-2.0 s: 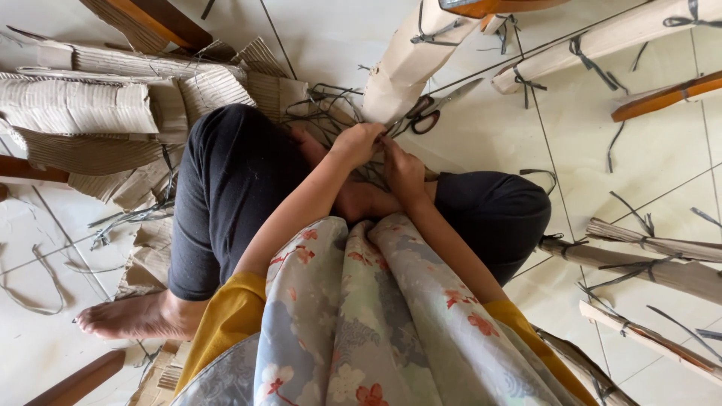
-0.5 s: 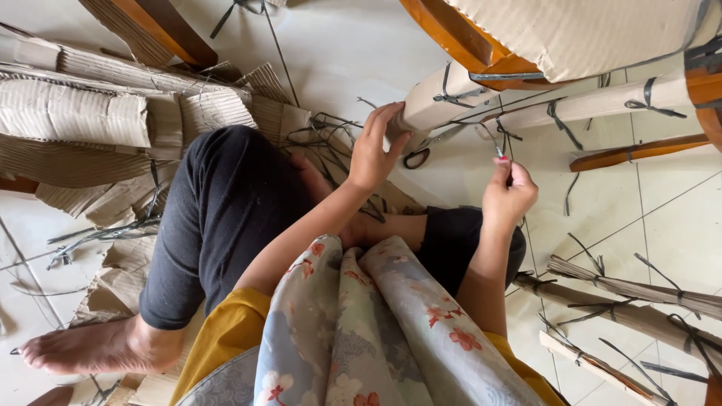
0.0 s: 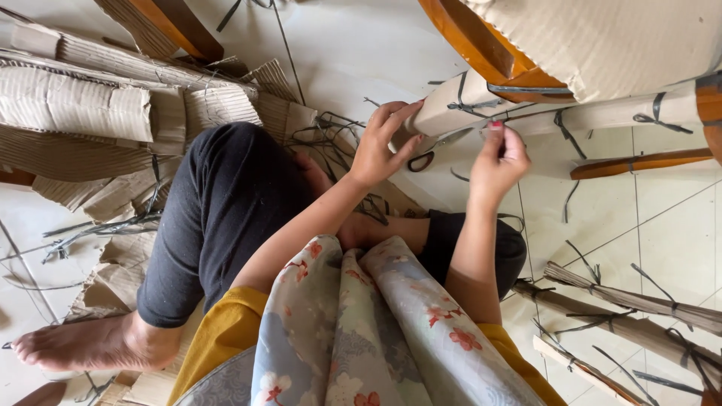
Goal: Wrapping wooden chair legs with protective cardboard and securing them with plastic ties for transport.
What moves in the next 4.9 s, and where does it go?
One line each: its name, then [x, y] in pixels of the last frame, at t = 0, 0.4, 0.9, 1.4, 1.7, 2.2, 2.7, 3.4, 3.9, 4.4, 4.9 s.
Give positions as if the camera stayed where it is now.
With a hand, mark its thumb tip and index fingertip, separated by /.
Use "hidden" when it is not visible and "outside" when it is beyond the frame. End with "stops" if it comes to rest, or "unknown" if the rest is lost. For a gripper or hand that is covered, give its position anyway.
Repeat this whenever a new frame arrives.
dark grey plastic tie: [479, 127] [421, 94] [420, 89] [402, 103] [405, 113] [408, 118] [420, 123] [426, 140] stops
left hand: [423, 136]/[420, 102] [408, 115]/[413, 102] [393, 90]/[399, 74] [386, 85]/[403, 99] [399, 97]/[411, 113] [406, 106]/[411, 123] [416, 122]/[416, 129] [424, 138]/[424, 135] [424, 141]/[433, 137] [422, 146]/[435, 141] [419, 144]/[430, 142]
right hand: [497, 128]/[491, 125] [464, 126]/[459, 127] [464, 125]/[453, 123] [455, 125]/[454, 116] [454, 132]/[450, 127] [455, 133]/[448, 134] [451, 135]/[446, 139] [435, 146]/[432, 146] [422, 154]/[419, 156] [418, 149]/[416, 155] [416, 146]/[420, 148]

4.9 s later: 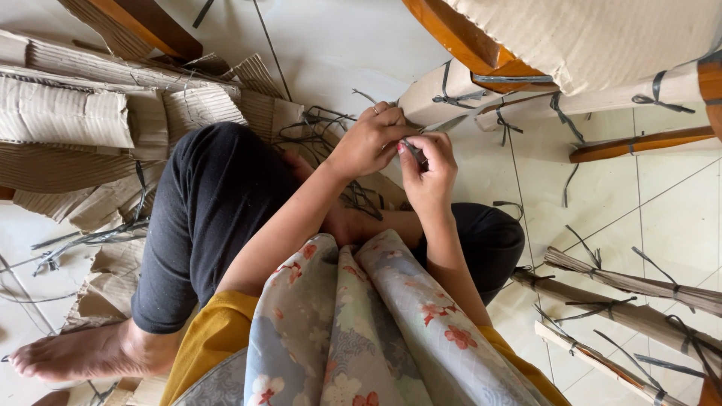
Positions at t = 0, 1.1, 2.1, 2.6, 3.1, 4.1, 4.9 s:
dark grey plastic tie: [412, 135] [410, 131] [395, 132] [396, 125] [394, 125] [390, 124] [384, 124]
left hand: [408, 138]/[419, 135] [409, 133]/[409, 135] [394, 115]/[390, 117] [399, 137]/[396, 140] [398, 135]/[400, 146] [361, 93]/[373, 111] [354, 93]/[366, 108]
right hand: [404, 141]/[409, 142] [416, 131]/[414, 139] [411, 146]/[397, 144] [407, 150]/[400, 151] [406, 148]/[400, 149] [400, 148]/[399, 151] [386, 152]/[385, 160]

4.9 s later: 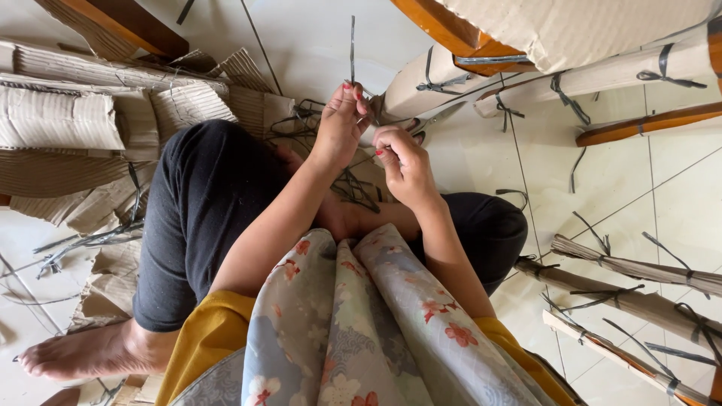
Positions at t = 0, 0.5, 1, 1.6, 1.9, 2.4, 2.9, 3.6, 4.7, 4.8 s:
dark grey plastic tie: [376, 114] [377, 109] [380, 106] [389, 102] [393, 107] [389, 113] [389, 119] stops
left hand: [345, 83]/[358, 99] [335, 73]/[346, 86] [328, 89]/[345, 91] [379, 105]/[381, 108] [400, 119]/[395, 117] [400, 118]/[396, 117] [399, 121]/[394, 120] [393, 115]/[390, 119] stops
right hand: [377, 143]/[377, 151] [422, 134]/[413, 137] [411, 128]/[409, 134] [408, 131]/[407, 134] [409, 137]/[408, 139] [398, 119]/[397, 126] [393, 118]/[399, 123] [403, 118]/[397, 119] stops

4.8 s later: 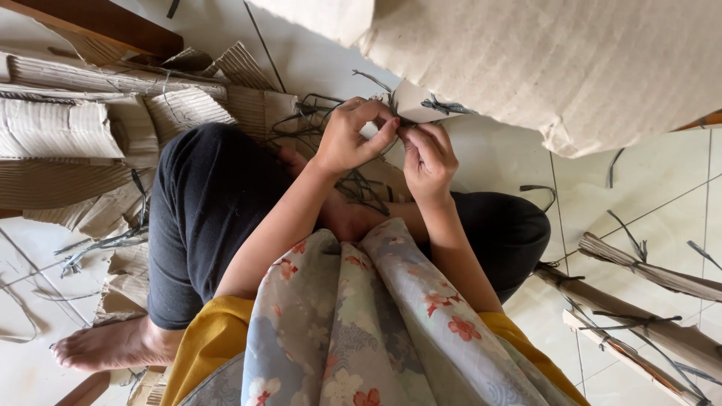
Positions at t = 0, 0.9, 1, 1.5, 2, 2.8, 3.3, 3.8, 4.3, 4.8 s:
left hand: [398, 122]/[395, 124] [400, 133]/[385, 112] [399, 138]/[387, 113] [393, 138]/[382, 114] [390, 139]/[376, 118] [376, 125]/[348, 120] [335, 115]/[340, 108] [357, 201]/[361, 195] [359, 213]/[359, 206] [368, 194]/[360, 186]
right hand: [408, 126]/[399, 130] [416, 127]/[410, 131] [412, 130]/[405, 134] [400, 138]/[399, 141] [396, 137]/[398, 134] [414, 136]/[416, 144] [415, 152]/[433, 138] [366, 165]/[369, 159] [357, 165]/[365, 161] [364, 164]/[369, 162]

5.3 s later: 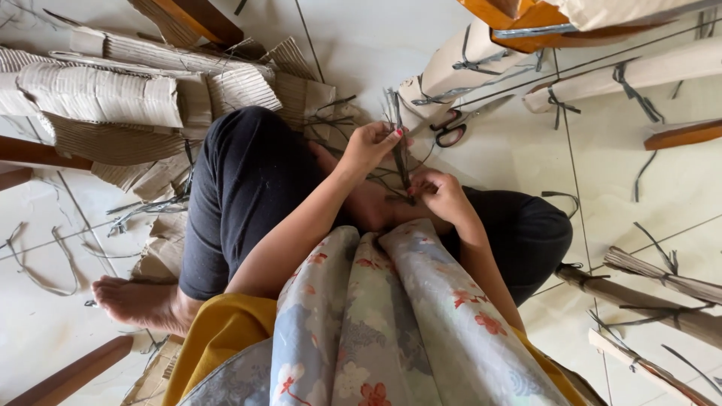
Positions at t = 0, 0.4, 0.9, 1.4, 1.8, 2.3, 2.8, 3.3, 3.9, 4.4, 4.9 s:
dark grey plastic tie: [403, 158] [410, 166] [446, 186] [470, 152] [497, 137] [499, 113] [464, 134] [392, 100] [389, 128] [402, 139] [402, 143]
dark grey plastic tie: [394, 113] [400, 120] [388, 125] [356, 93] stops
left hand: [402, 131]/[403, 132] [412, 138]/[412, 138] [391, 152]/[386, 147] [372, 153]/[339, 107] [393, 151]/[391, 106] [389, 132]/[392, 95] [407, 118]/[406, 99] [375, 89]/[386, 79] [378, 128]/[387, 132] [401, 141]/[405, 148] [405, 161]/[403, 166]
right hand: [419, 188]/[408, 185] [415, 171]/[415, 162] [460, 158]/[448, 157] [466, 165]/[479, 148] [493, 156]/[496, 139] [517, 115]/[514, 106] [498, 93]/[498, 92] [459, 101]/[460, 104] [435, 135]/[433, 131] [426, 151]/[423, 147] [411, 151]/[411, 150]

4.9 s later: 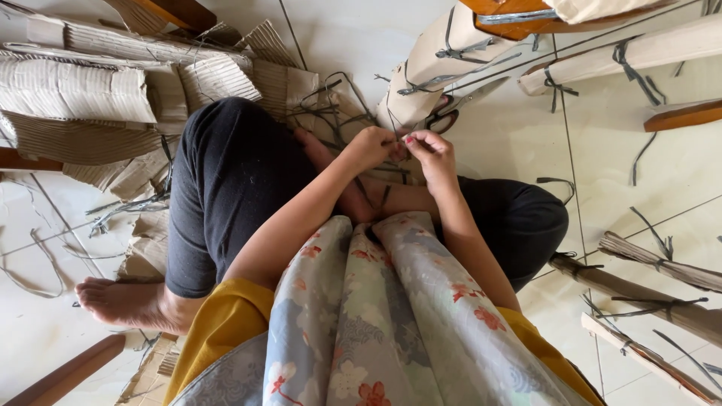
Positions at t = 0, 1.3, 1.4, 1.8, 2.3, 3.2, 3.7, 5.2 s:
dark grey plastic tie: [396, 129] [396, 116] [397, 115] [398, 114] [393, 126] [394, 121] [399, 121] [401, 119]
left hand: [399, 147]/[398, 152] [402, 125]/[399, 129] [401, 125]/[398, 127] [405, 132]/[404, 117] [386, 123]/[388, 128] [396, 127]/[394, 103] [398, 126]/[400, 117] [404, 123]/[398, 108]
right hand: [406, 138]/[406, 136] [408, 120]/[410, 118] [408, 121]/[408, 116] [408, 125]/[408, 118] [402, 136]/[402, 134] [397, 136]/[398, 135] stops

